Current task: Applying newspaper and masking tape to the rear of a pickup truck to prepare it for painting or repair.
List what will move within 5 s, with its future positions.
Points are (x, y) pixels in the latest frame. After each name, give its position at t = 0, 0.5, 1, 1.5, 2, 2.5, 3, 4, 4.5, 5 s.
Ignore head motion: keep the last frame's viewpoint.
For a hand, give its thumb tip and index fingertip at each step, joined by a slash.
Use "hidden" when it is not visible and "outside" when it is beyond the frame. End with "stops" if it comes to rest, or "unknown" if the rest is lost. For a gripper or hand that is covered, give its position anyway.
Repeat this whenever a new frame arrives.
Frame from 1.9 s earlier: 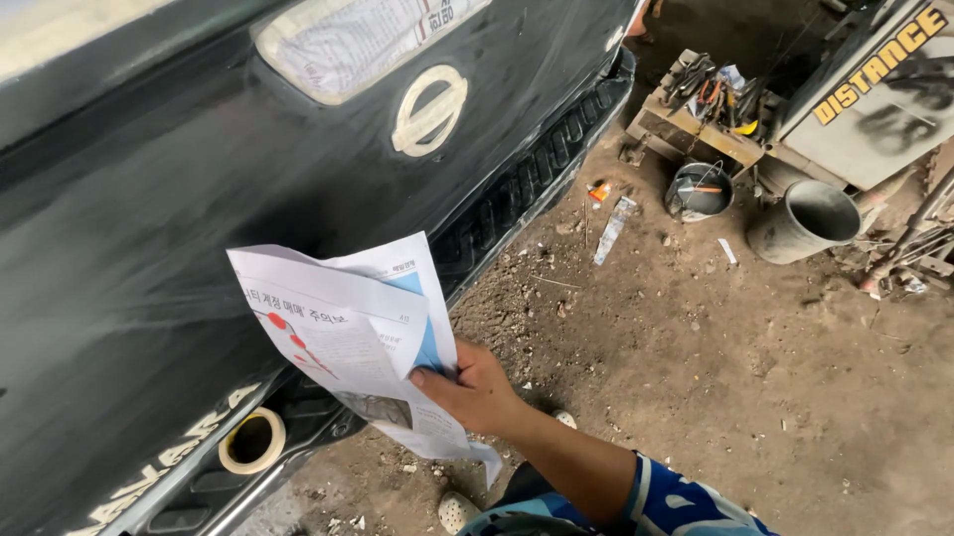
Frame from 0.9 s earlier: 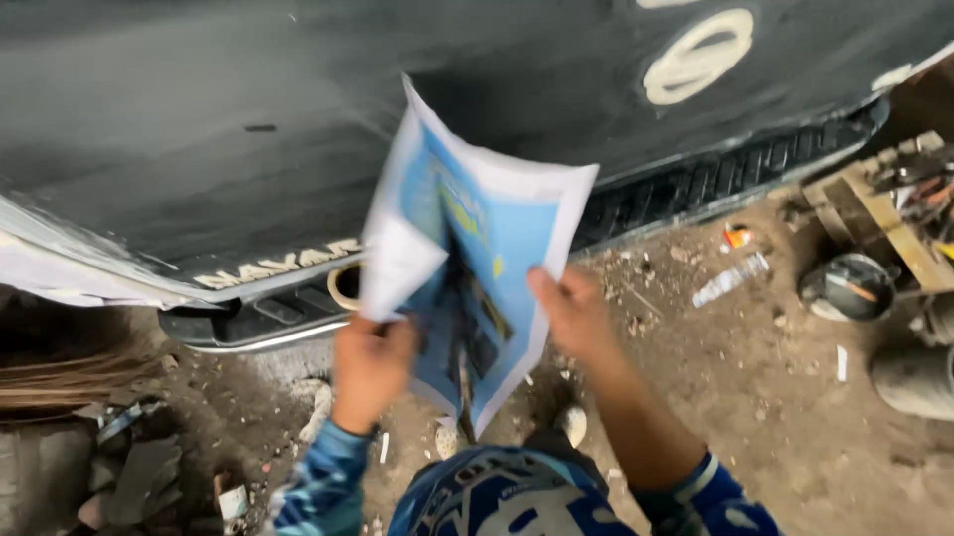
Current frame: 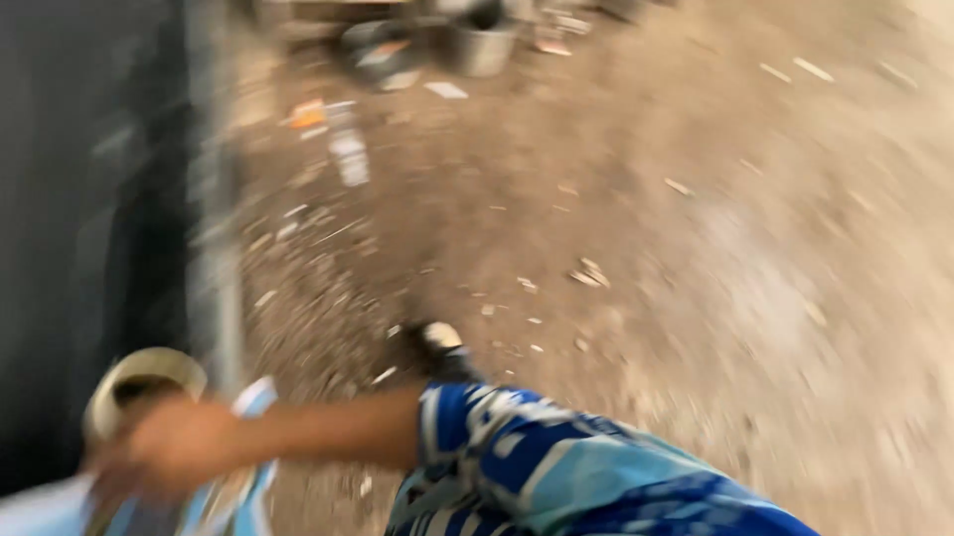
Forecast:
blue printed newspaper sheet: (186, 509) outside outside outside hidden hidden hidden hidden hidden hidden
roll of masking tape: (145, 390) (146, 473) outside outside outside outside outside outside outside outside
right hand: (118, 497)/(94, 488) (223, 410)/(208, 392) outside outside outside outside outside outside unknown

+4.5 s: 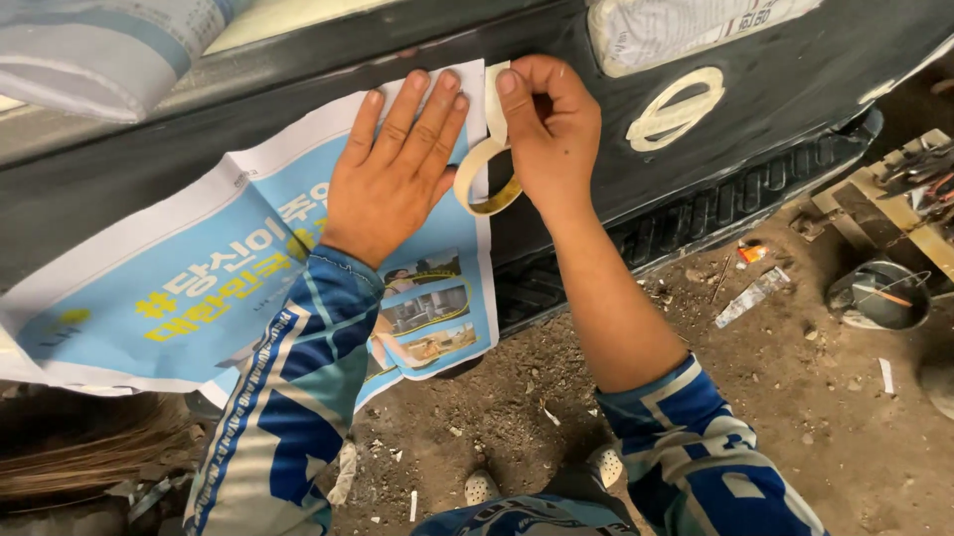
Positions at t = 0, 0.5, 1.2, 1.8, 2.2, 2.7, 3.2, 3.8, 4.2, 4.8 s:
blue printed newspaper sheet: (298, 253) (298, 245) (286, 256) (279, 253) (485, 277) (465, 289) (439, 335) (482, 361) stops
roll of masking tape: (489, 177) (493, 171) (489, 178) (483, 222) (474, 232) (462, 245) (451, 257) stops
left hand: (459, 175)/(457, 98) (456, 170)/(463, 97) (444, 136)/(466, 56) (438, 145)/(466, 40) (462, 177)/(494, 108) (456, 218)/(454, 147) (421, 285)/(419, 226) (523, 467)/(488, 422) outside outside
right hand: (504, 76)/(507, 79) (502, 58)/(507, 69) (466, 220)/(490, 195) (490, 228)/(489, 189) (479, 256)/(482, 202) (452, 276)/(462, 212) (471, 360)/(501, 286) (584, 533)/(587, 457) outside/(625, 532) outside

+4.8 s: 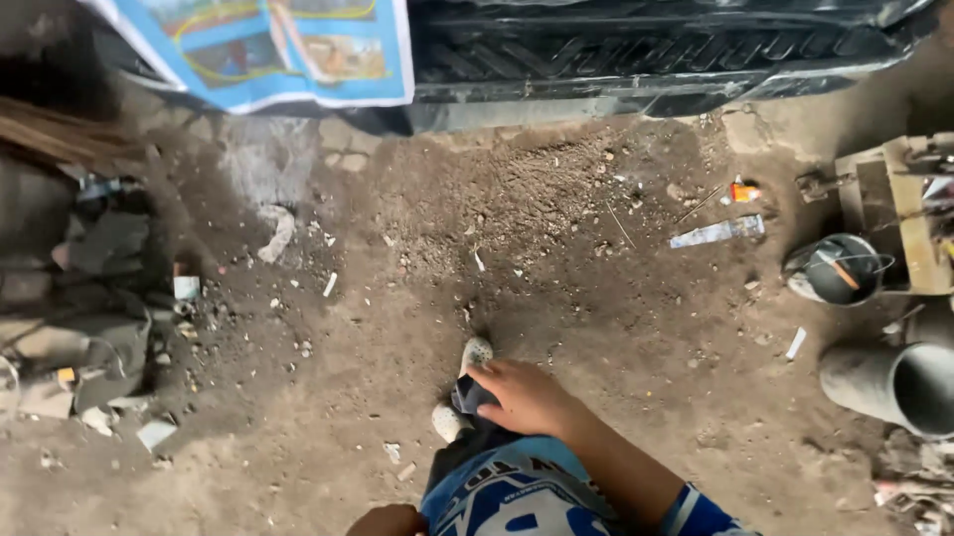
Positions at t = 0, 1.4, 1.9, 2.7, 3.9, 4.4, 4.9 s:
left hand: outside/(419, 534) (457, 416)/(450, 401) (480, 418)/(471, 404) (510, 401)/(501, 389) (540, 385)/(524, 330) (541, 389)/(523, 333) (543, 398)/(524, 340)
right hand: (482, 413)/(470, 367) (538, 379)/(527, 340) (544, 373)/(532, 334) (553, 371)/(543, 329) (544, 366)/(544, 312) (545, 366)/(545, 315) (541, 368)/(538, 317)

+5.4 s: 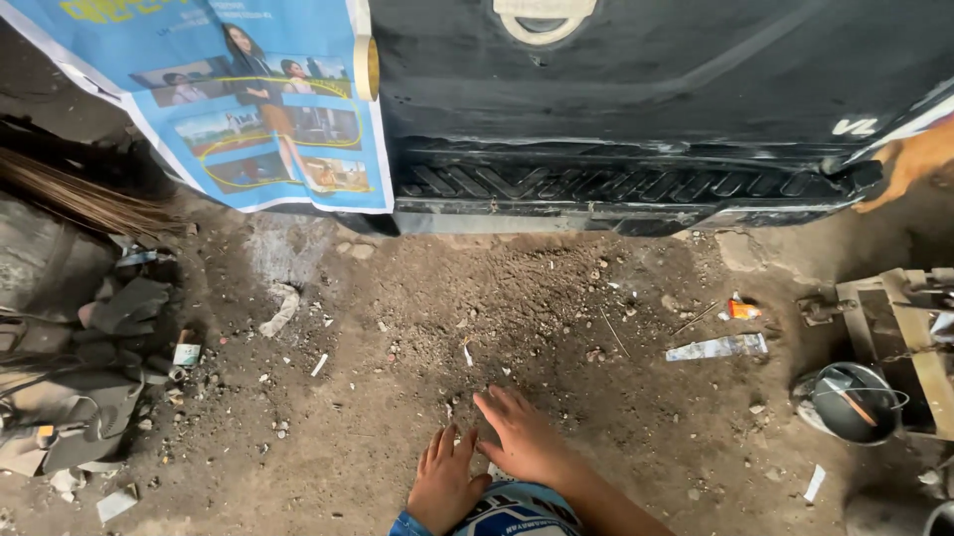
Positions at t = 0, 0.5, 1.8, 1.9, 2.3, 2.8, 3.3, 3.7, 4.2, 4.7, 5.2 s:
blue printed newspaper sheet: (224, 67) (224, 67) (224, 67) (224, 67) (224, 67) (224, 67) (224, 67) (207, 47) (193, 42) (226, 63) (221, 57)
roll of masking tape: (367, 69) (367, 69) (367, 69) (367, 69) (367, 69) (367, 69) (367, 69) (389, 97) (391, 172) (389, 148) (391, 139)
left hand: (487, 482)/(471, 428) (485, 482)/(468, 429) (367, 366)/(382, 317) (373, 369)/(387, 322) (371, 334)/(386, 314) (378, 315)/(385, 301) (303, 307)/(334, 279) (347, 69)/(367, 27) (378, 62)/outside (393, 168)/(405, 108) (398, 168)/(409, 109)
right hand: (482, 446)/(480, 395) (480, 447)/(474, 395) (377, 341)/(402, 302) (378, 341)/(403, 300) (387, 338)/(413, 299) (410, 345)/(430, 311) (424, 250)/(446, 216) (406, 153)/(453, 117) (407, 217)/(422, 208) (413, 194)/(427, 158) (408, 156)/(423, 113)

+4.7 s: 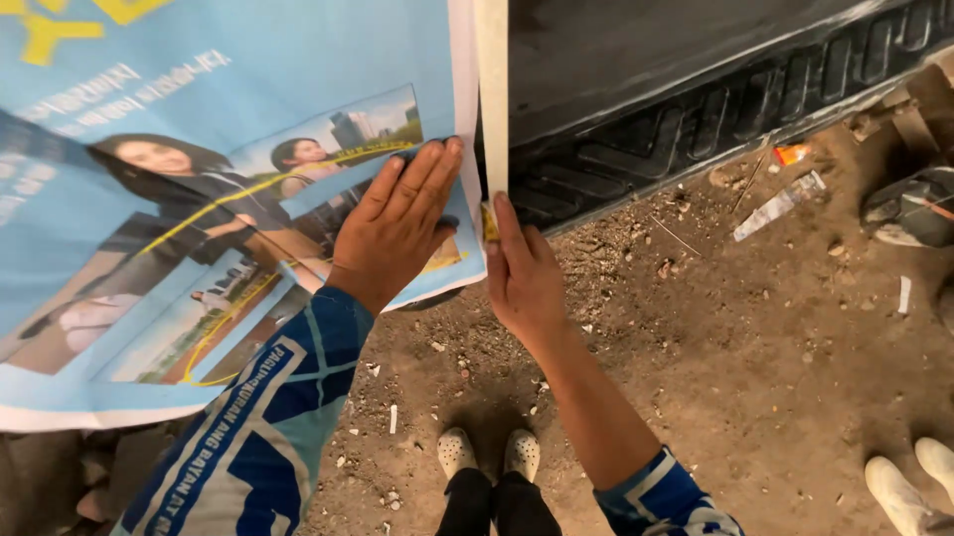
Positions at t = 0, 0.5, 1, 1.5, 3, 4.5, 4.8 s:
blue printed newspaper sheet: (186, 186) (176, 177) (180, 159) (227, 147) (289, 180) (321, 199) (329, 215)
roll of masking tape: (490, 222) (468, 202) (450, 186) (460, 210) (471, 312) (490, 303) hidden
left hand: (457, 225)/(456, 153) (456, 220)/(451, 148) (440, 184)/(457, 123) (453, 114)/(454, 36) (465, 231)/(469, 220) (493, 234)/(493, 227) (501, 240)/(507, 241)
right hand: (495, 246)/(501, 199) (471, 205)/(472, 146) (460, 221)/(456, 178) (461, 214)/(490, 153) (497, 258)/(497, 228) (507, 277)/(513, 229) (494, 138)/(480, 114)

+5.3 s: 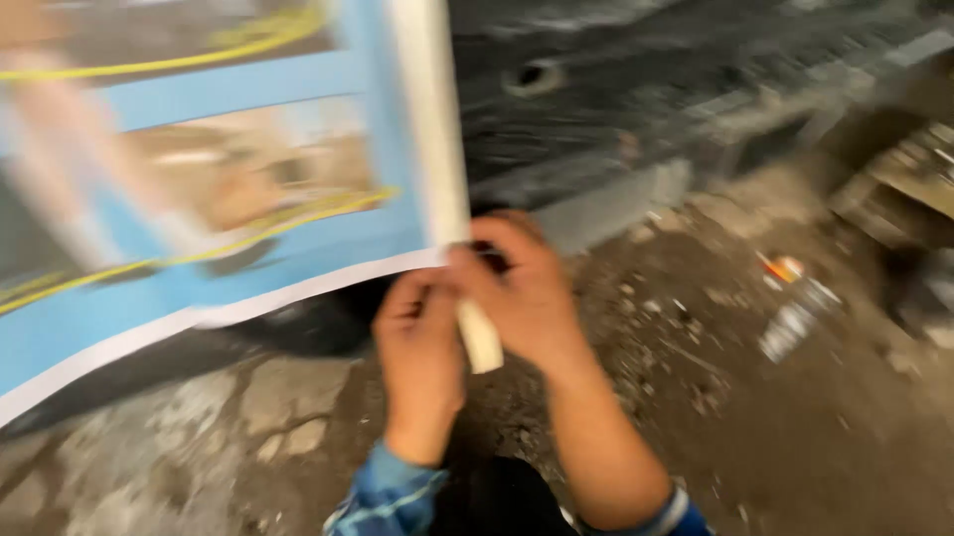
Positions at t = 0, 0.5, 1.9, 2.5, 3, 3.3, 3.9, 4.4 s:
blue printed newspaper sheet: (164, 149) (203, 182) outside outside hidden hidden hidden hidden
roll of masking tape: hidden hidden (578, 266) (522, 91) hidden hidden hidden hidden
left hand: (446, 283)/(455, 274) (490, 346)/(482, 298) (581, 456)/(563, 425) outside unknown
right hand: (453, 253)/(461, 237) (494, 267)/(492, 232) (668, 338)/(568, 297) (379, 151)/(384, 195) unknown

